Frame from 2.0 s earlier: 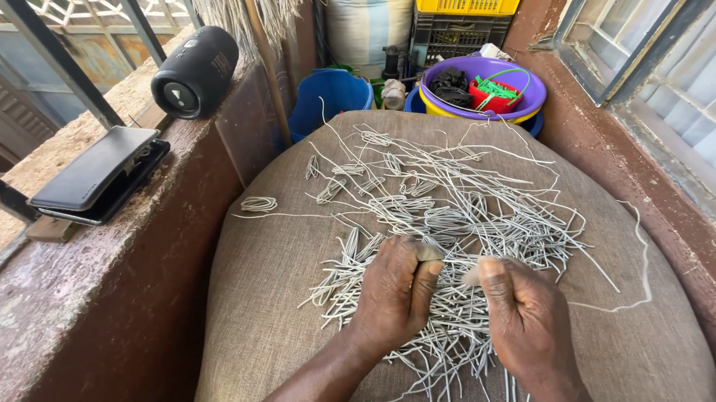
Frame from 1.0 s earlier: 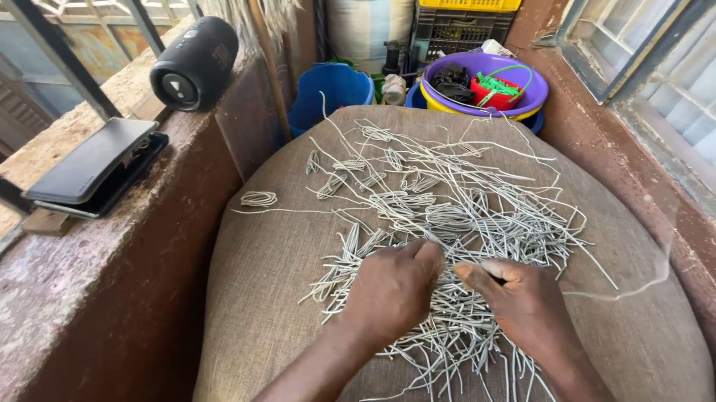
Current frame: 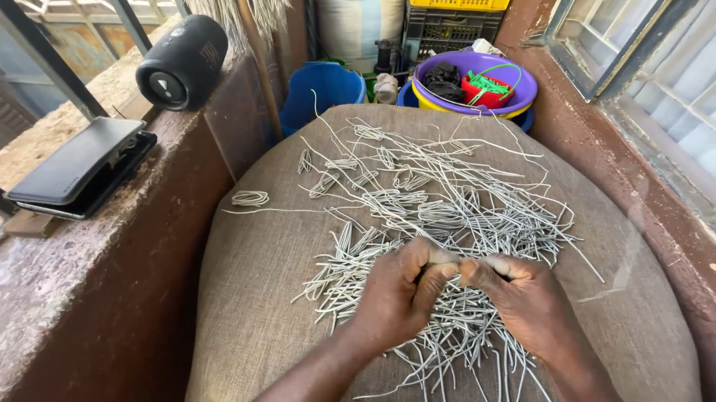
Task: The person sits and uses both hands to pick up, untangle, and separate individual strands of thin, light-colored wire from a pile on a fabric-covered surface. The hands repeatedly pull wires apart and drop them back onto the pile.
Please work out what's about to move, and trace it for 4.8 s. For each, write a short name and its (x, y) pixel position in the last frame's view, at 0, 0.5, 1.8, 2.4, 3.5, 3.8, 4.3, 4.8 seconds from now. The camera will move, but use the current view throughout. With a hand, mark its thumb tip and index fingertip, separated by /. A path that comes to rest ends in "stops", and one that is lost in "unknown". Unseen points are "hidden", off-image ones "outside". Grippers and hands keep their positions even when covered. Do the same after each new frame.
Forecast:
thin light-colored wire strand: (604, 294) (583, 280) (605, 290) (604, 299) (458, 252) (452, 255) (442, 255) (444, 255)
left hand: (452, 266)/(447, 278) (450, 268)/(453, 271) (424, 260)/(430, 268) (437, 269)/(445, 234) (426, 254)/(428, 263) (435, 260)/(429, 269) (423, 252)/(418, 262) (428, 252)/(427, 258)
right hand: (464, 274)/(453, 269) (460, 271)/(450, 282) (464, 263)/(482, 283) (461, 264)/(463, 263) (479, 260)/(478, 279) (467, 269)/(458, 260) (462, 264)/(455, 260) (455, 263)/(446, 265)

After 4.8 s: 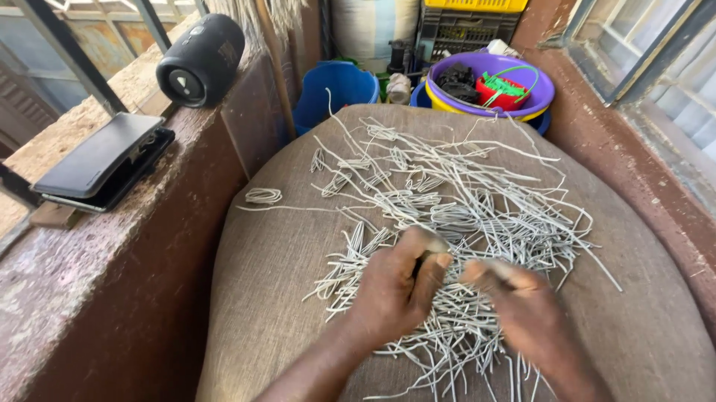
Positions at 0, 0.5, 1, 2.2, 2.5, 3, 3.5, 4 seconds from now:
thin light-colored wire strand: (459, 258) (456, 256) (458, 248) (479, 255) (473, 256) stops
left hand: (444, 254)/(442, 260) (439, 254)/(437, 264) (422, 234)/(416, 244) (457, 259)/(452, 250) (448, 259)/(449, 263) (447, 255)/(443, 264) (433, 256)/(440, 266) (444, 259)/(440, 262)
right hand: (470, 266)/(460, 268) (474, 269)/(466, 266) (500, 256)/(489, 255) (502, 263)/(498, 248) (505, 263)/(492, 258) (505, 272)/(502, 257) (507, 270)/(506, 257) (515, 265)/(499, 257)

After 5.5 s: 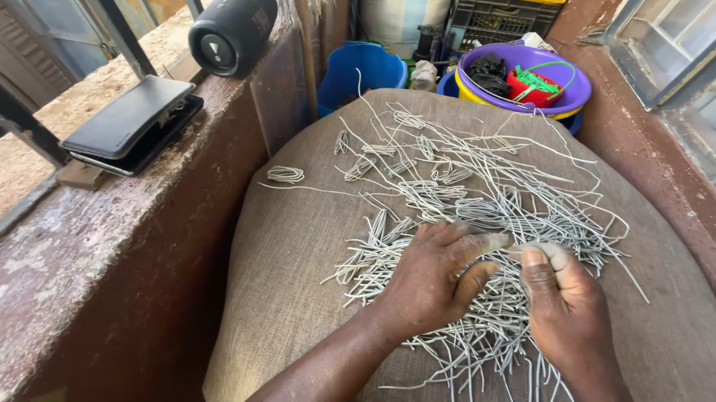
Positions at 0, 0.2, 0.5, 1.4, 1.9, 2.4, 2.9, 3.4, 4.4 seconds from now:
thin light-colored wire strand: (515, 250) (511, 253) (517, 255) (510, 269) (513, 262) (515, 250) (548, 264) (533, 261) (535, 249)
left hand: (495, 268)/(503, 236) (495, 268)/(507, 244) (501, 271)/(516, 246) (452, 219)/(448, 191) (500, 262)/(485, 269) (477, 240)/(479, 259) (500, 268)/(485, 286) (490, 265)/(483, 272) (470, 250)/(464, 257)
right hand: (532, 257)/(513, 253) (525, 259)/(514, 275) (532, 261)/(513, 269) (529, 271)/(506, 276) (526, 277)/(523, 268) (554, 264)/(536, 310) (593, 263)/(584, 274) (579, 268)/(578, 262) (613, 258)/(605, 244)

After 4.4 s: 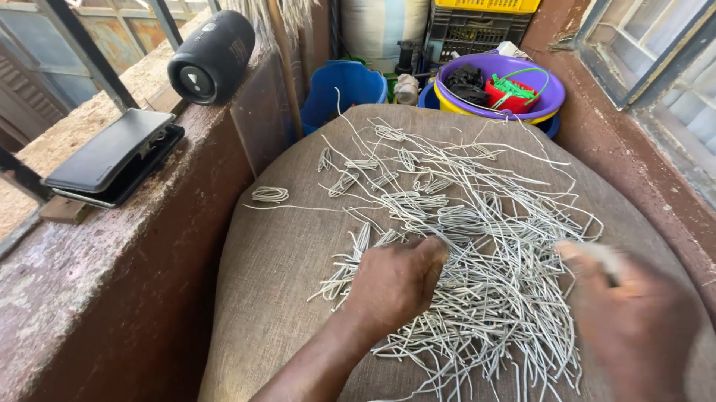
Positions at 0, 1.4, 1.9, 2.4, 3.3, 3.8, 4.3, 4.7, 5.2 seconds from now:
thin light-colored wire strand: (506, 249) (475, 259) (498, 259) (488, 263) (514, 266) (505, 260) (493, 249) (486, 266) (506, 270)
left hand: (443, 255)/(440, 261) (448, 256)/(452, 263) (463, 268)/(457, 279) (453, 262)/(451, 273) (460, 275)/(457, 287) (455, 271)/(456, 280) (444, 247)/(444, 261) (473, 276)/(476, 225) (449, 278)/(465, 260)
right hand: (579, 253)/(572, 241) (497, 274)/(483, 280) (515, 268)/(524, 279) (505, 275)/(514, 265) (532, 250)/(549, 259) (519, 252)/(536, 263) (530, 256)/(526, 260) (499, 279)/(489, 259) (523, 283)/(526, 265)

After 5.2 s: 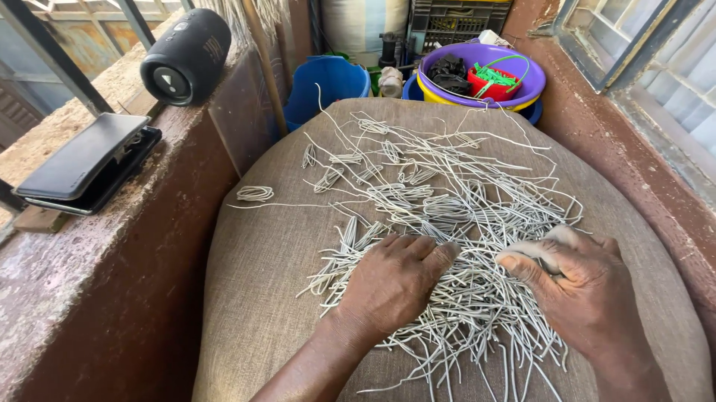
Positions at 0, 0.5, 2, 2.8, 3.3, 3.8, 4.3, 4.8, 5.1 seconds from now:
thin light-colored wire strand: (492, 256) (481, 241) (482, 255) (454, 256) (456, 258) (471, 249) (492, 264) (497, 266) (449, 257)
left hand: (437, 267)/(452, 248) (420, 249)/(438, 233) (449, 255)/(444, 272) (446, 258)/(448, 271) (448, 254)/(444, 275) (444, 249)/(437, 271) (456, 270)/(456, 281) (454, 274)/(462, 283) (438, 247)/(437, 260)
right hand: (509, 267)/(511, 249) (513, 250)/(508, 239) (514, 258)/(520, 250) (462, 265)/(471, 290) (457, 273)/(464, 294) (501, 252)/(493, 254) (526, 251)/(519, 251) (532, 248)/(525, 249) (453, 280)/(474, 300)

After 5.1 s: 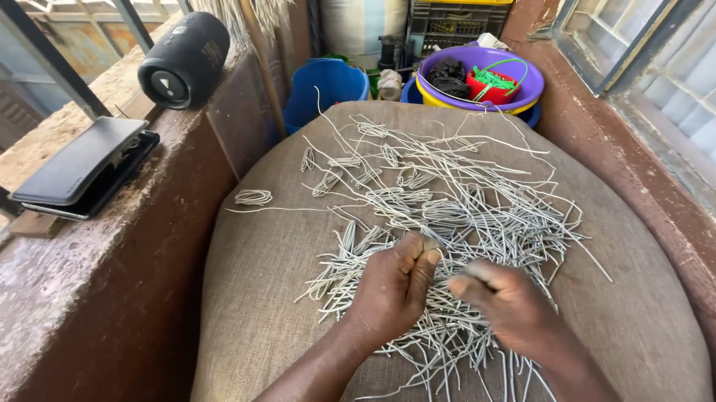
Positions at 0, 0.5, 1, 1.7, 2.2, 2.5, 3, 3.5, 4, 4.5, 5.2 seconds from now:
thin light-colored wire strand: (447, 264) (489, 252) (460, 256) (462, 255) (448, 266) (471, 258) (477, 255) (470, 254) (461, 247) (436, 259) hidden
left hand: (437, 254)/(436, 267) (452, 271)/(452, 280) (445, 261)/(445, 245) (441, 258)/(437, 256) (443, 256)/(458, 259) (451, 268)/(450, 274) (454, 268)/(468, 252) (449, 269)/(459, 264) (442, 253)/(458, 255) (428, 241)/(450, 237) (357, 203)/(342, 164)
right hand: (452, 286)/(473, 306) (526, 238)/(509, 247) (477, 267)/(458, 244) (491, 258)/(467, 266) (451, 283)/(446, 302) (496, 263)/(489, 260) (499, 257)/(493, 266) (497, 258)/(484, 253) (478, 252)/(492, 298) (446, 275)/(457, 308) (584, 229)/(563, 201)

